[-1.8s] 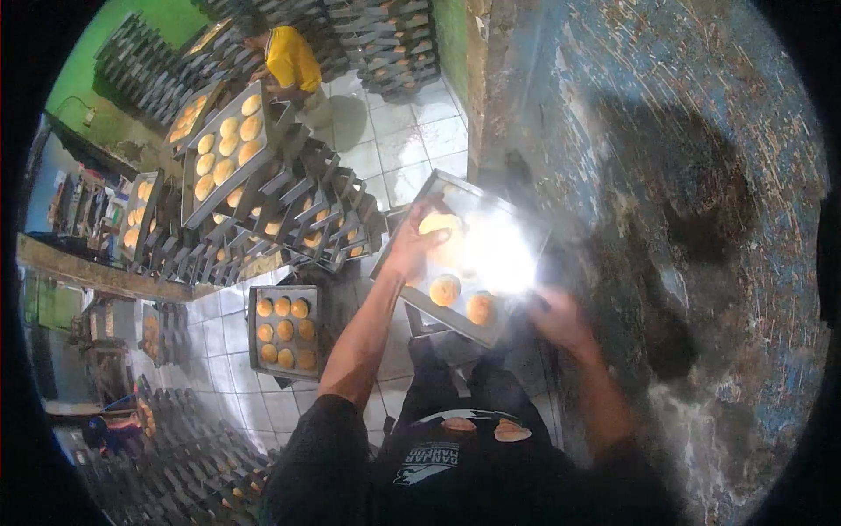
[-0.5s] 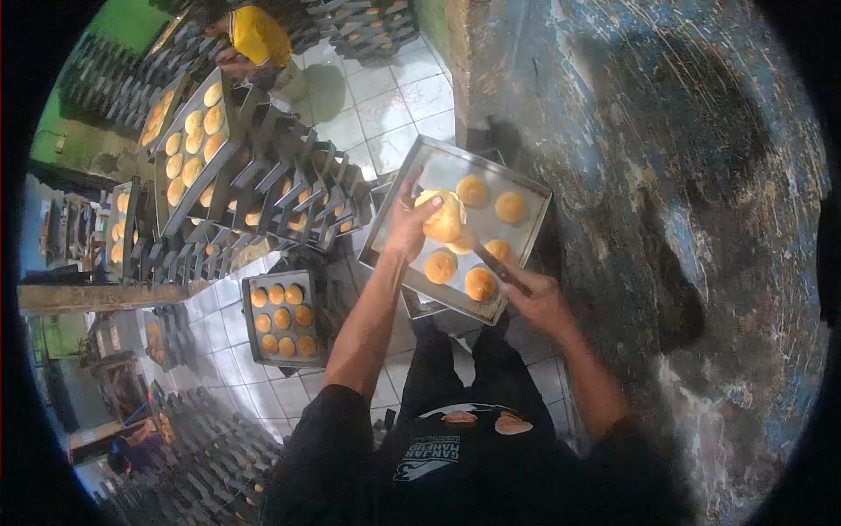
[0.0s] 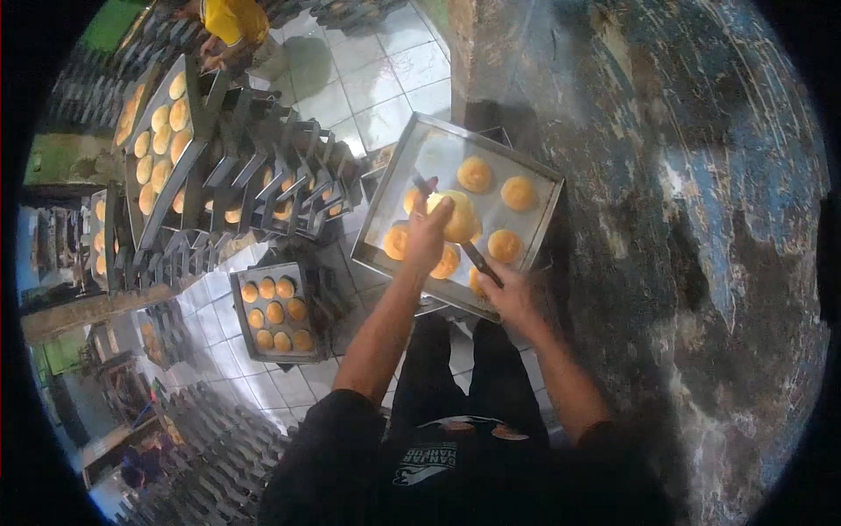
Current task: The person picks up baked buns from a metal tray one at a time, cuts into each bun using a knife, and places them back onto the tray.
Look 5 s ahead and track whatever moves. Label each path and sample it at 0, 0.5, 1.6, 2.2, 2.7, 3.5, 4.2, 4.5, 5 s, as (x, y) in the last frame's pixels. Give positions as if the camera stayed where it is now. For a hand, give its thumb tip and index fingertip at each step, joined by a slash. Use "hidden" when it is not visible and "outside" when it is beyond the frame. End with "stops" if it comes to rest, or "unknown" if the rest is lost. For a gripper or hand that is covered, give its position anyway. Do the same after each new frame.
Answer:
long knife with black handle: (464, 242) (505, 312) (522, 224) (486, 295) (504, 311) (515, 300) (530, 290) (532, 297) (521, 272)
round golden bun: (453, 216) (430, 168) hidden hidden hidden hidden (431, 168) stops
round golden bun: (474, 175) (474, 175) (451, 184) (405, 219) (408, 235) (461, 264) (479, 254) (475, 252) (483, 242)
left hand: (443, 198)/(433, 182) (432, 153)/(427, 146) (421, 172)/(449, 159) (352, 220)/(395, 183) (367, 239)/(400, 199) (447, 263)/(453, 222) (477, 250)/(477, 218) (479, 247)/(481, 219) (493, 236)/(496, 212)
right hand: (482, 278)/(485, 255) (514, 351)/(520, 336) (537, 299)/(547, 266) (522, 366)/(528, 328) (536, 379)/(541, 338) (540, 368)/(548, 324) (551, 346)/(555, 310) (554, 344)/(558, 307) (546, 328)/(550, 293)

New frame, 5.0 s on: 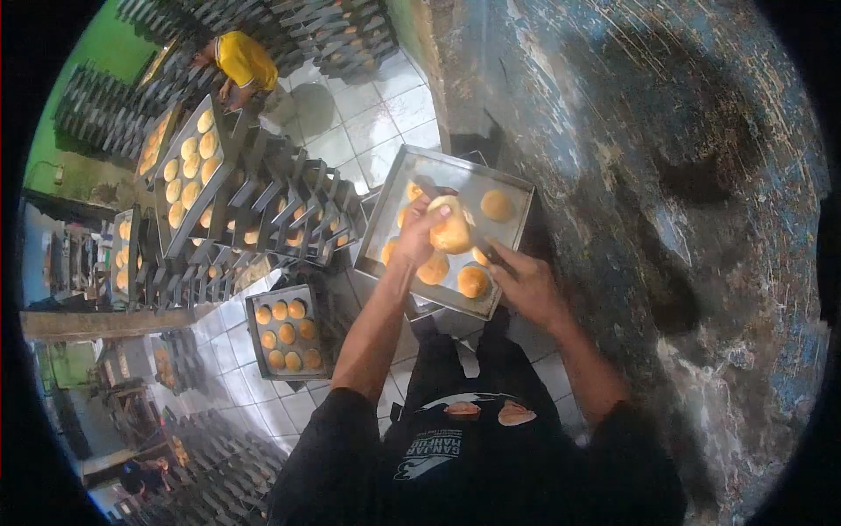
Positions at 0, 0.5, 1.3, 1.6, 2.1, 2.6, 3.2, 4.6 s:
long knife with black handle: (470, 234) (471, 247) (467, 235) (469, 239) (520, 301) (533, 259) (433, 225) (473, 254)
round golden bun: (448, 225) (436, 218) (455, 214) (461, 214) (452, 195) stops
round golden bun: (497, 205) (497, 205) (497, 205) (497, 205) (496, 202) (493, 208) (392, 203) (431, 220)
left hand: (446, 208)/(450, 195) (439, 198)/(438, 179) (442, 191)/(448, 187) (446, 190)/(452, 190) (491, 193)/(482, 178) (500, 209)/(491, 196) (357, 190)/(384, 177) (423, 199)/(428, 188)
right hand: (498, 277)/(499, 251) (495, 283)/(498, 258) (480, 262)/(484, 245) (480, 268)/(484, 256) (528, 335)/(531, 327) (536, 299)/(542, 287) (462, 278)/(465, 249) (497, 299)/(500, 267)

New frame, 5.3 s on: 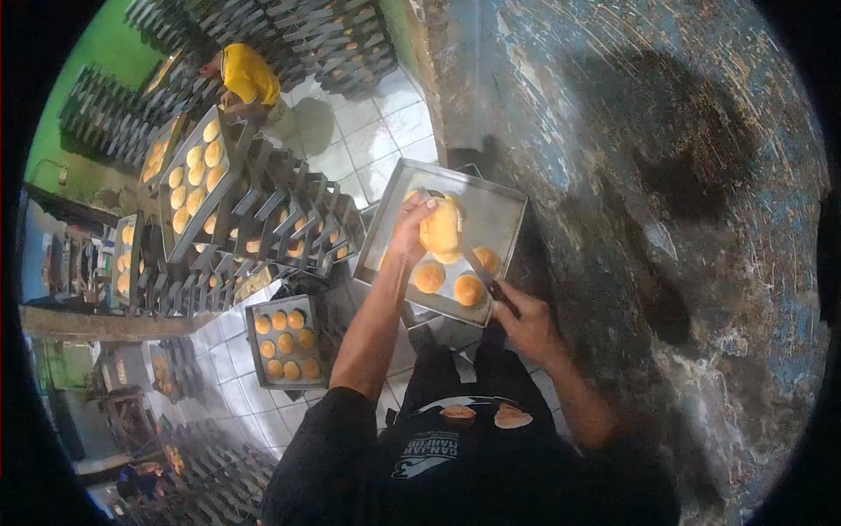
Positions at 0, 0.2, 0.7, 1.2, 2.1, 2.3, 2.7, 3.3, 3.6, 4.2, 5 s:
long knife with black handle: (474, 262) (472, 245) (470, 257) (497, 288) (515, 302) (498, 302) (401, 305) (339, 335) (357, 325) (488, 297) (406, 272)
square metal baking tray: (443, 241) (443, 241) (443, 241) (443, 241) (451, 243) (443, 247) (344, 325) (288, 346) (285, 340) stops
round golden bun: (414, 200) (414, 200) (414, 200) (414, 200) (422, 201) (413, 206) (297, 301) (256, 352) stops
round golden bun: (448, 206) (448, 206) (448, 206) (448, 206) (450, 206) (442, 213) (321, 292) (262, 335) stops
round golden bun: (442, 229) (462, 236) (458, 233) (468, 227) (489, 225) (483, 236) (360, 291) (269, 314) stops
round golden bun: hidden hidden hidden hidden hidden hidden (428, 287) (428, 287) (428, 287) (427, 285) (374, 261)
left hand: (439, 205)/(446, 199) (455, 212)/(459, 209) (444, 210)/(450, 210) (446, 202)/(459, 206) (438, 303)/(432, 308) (419, 313)/(417, 314) (350, 393)/(352, 390) (306, 372)/(309, 373) (305, 364)/(308, 368) (433, 283)/(416, 271) (341, 253)/(365, 243)
right hand: (494, 300)/(499, 273) (486, 285)/(492, 260) (486, 292)/(491, 272) (513, 325)/(516, 313) (535, 342)/(536, 328) (521, 334)/(520, 318) (432, 333)/(429, 318) (350, 351)/(355, 341) (371, 344)/(379, 334) (500, 338)/(505, 327) (434, 309)/(431, 288)

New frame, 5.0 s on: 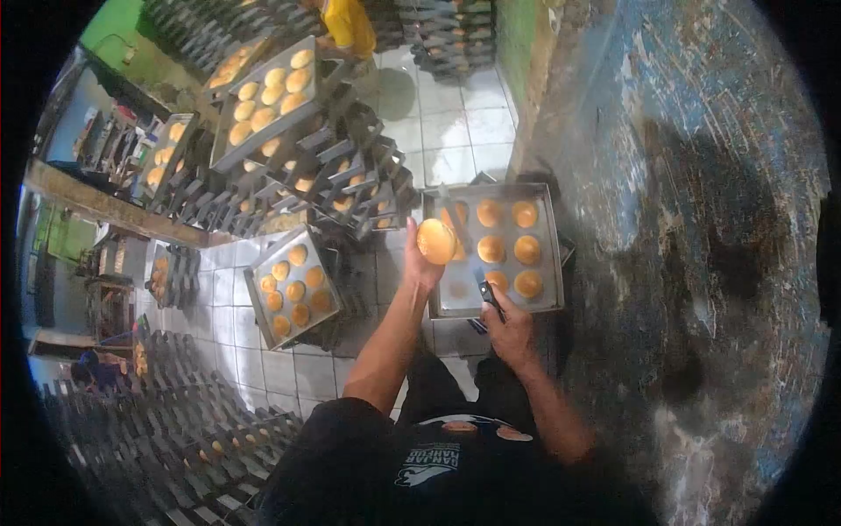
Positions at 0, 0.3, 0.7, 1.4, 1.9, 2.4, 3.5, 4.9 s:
long knife with black handle: (473, 263) (455, 250) (460, 235) (466, 254) (478, 246) (480, 242) (480, 271) (526, 265)
round golden bun: (436, 241) (418, 219) (436, 228) (431, 223) (457, 239) (464, 237) (474, 255) (465, 292)
round golden bun: (495, 283) (495, 283) (495, 283) (495, 283) (495, 283) (495, 283) (495, 283) (489, 257)
left hand: (408, 220)/(435, 220) (392, 192)/(417, 195) (412, 197)/(435, 202) (411, 195)/(434, 201) (434, 202)/(458, 209) (437, 201)/(467, 210) (444, 241)/(471, 242) (479, 242)/(485, 238)
right hand: (488, 308)/(490, 287) (476, 310)/(480, 287) (479, 297)/(482, 274) (486, 312)/(491, 288) (492, 303)/(495, 280) (493, 297)/(496, 276) (490, 313)/(494, 298) (532, 316)/(534, 303)

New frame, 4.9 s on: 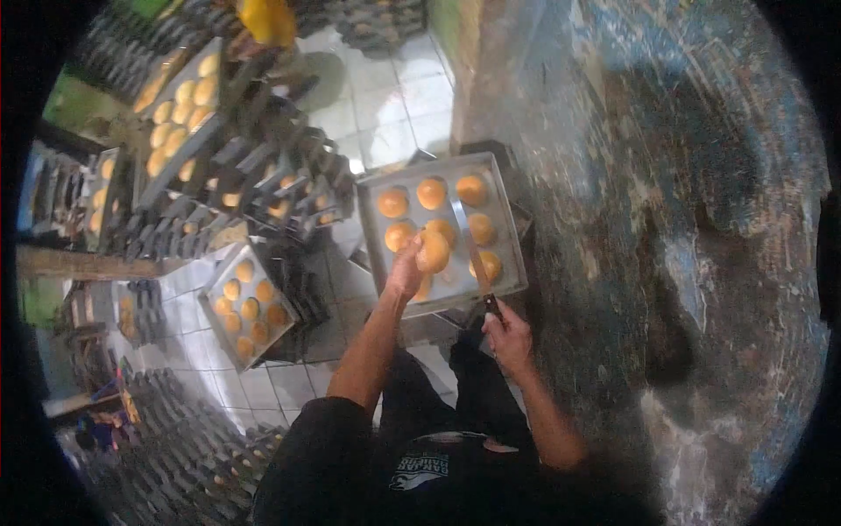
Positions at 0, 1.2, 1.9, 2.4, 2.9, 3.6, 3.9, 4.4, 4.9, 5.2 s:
long knife with black handle: (474, 260) (411, 251) (425, 274) (429, 291) (447, 309) (453, 287) (495, 301) (489, 313) (462, 272) (415, 242)
round golden bun: (432, 251) (384, 252) (400, 267) (396, 262) (420, 272) (443, 269) (434, 266) (449, 276) stops
round golden bun: (399, 238) (399, 238) (399, 238) (399, 238) (399, 238) (399, 238) (399, 238) (401, 236) (408, 244) (374, 226)
left hand: (417, 238)/(425, 231) (358, 214)/(377, 209) (383, 224)/(397, 225) (373, 223)/(399, 225) (398, 230)/(417, 238) (413, 235)/(439, 241) (408, 240)/(428, 248) (409, 233)/(396, 230) (416, 237)/(406, 233) (335, 209)/(366, 203)
right hand: (488, 319)/(490, 302) (432, 321)/(435, 294) (447, 336)/(448, 308) (450, 348)/(453, 320) (465, 350)/(469, 323) (466, 322)/(469, 304) (499, 349)/(500, 340) (498, 352)/(498, 347) (476, 320)/(478, 308) (441, 299)/(441, 274)

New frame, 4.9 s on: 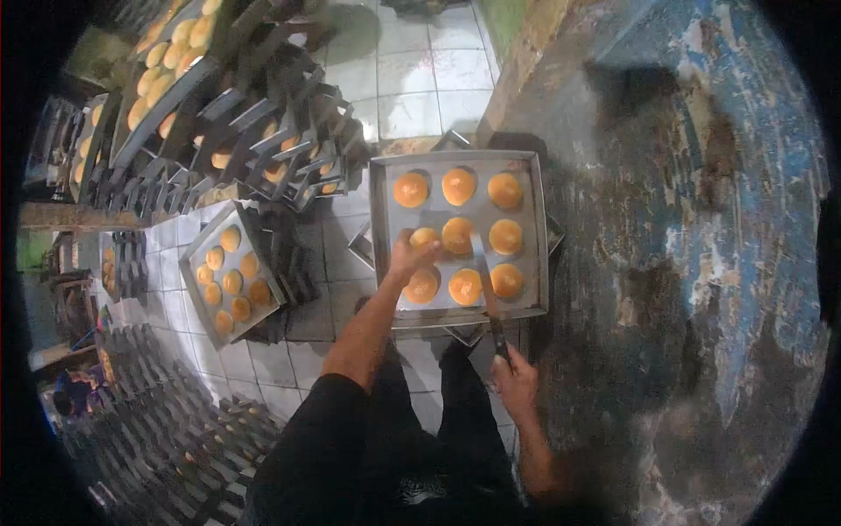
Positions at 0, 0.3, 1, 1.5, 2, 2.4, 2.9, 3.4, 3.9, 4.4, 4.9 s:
long knife with black handle: (490, 300) (454, 280) (417, 327) (416, 388) (431, 366) (431, 337) (437, 310) (441, 305) (480, 343) (477, 265) (423, 286)
round golden bun: (423, 243) (392, 241) (372, 282) (358, 287) (397, 308) (416, 296) (422, 270) (416, 240) (409, 240) stops
round golden bun: (411, 189) (411, 189) (411, 189) (411, 189) (411, 189) (411, 189) (411, 189) (411, 189) (410, 190) (413, 196) (361, 228)
left hand: (436, 242)/(424, 232) (346, 213)/(391, 208) (303, 238)/(363, 243) (316, 247)/(363, 248) (372, 269)/(397, 268) (390, 253)/(421, 250) (392, 231)/(421, 234) (388, 210)/(413, 217) (408, 188)/(388, 186) (412, 192)/(407, 183) (297, 191)/(353, 187)
right hand: (498, 361)/(500, 344) (475, 358)/(480, 324) (455, 428)/(460, 383) (453, 453)/(460, 414) (454, 439)/(458, 397) (450, 415)/(455, 381) (448, 363)/(456, 332) (457, 352)/(461, 331) (487, 391)/(489, 377) (486, 335)/(492, 313) (457, 383)/(467, 336)

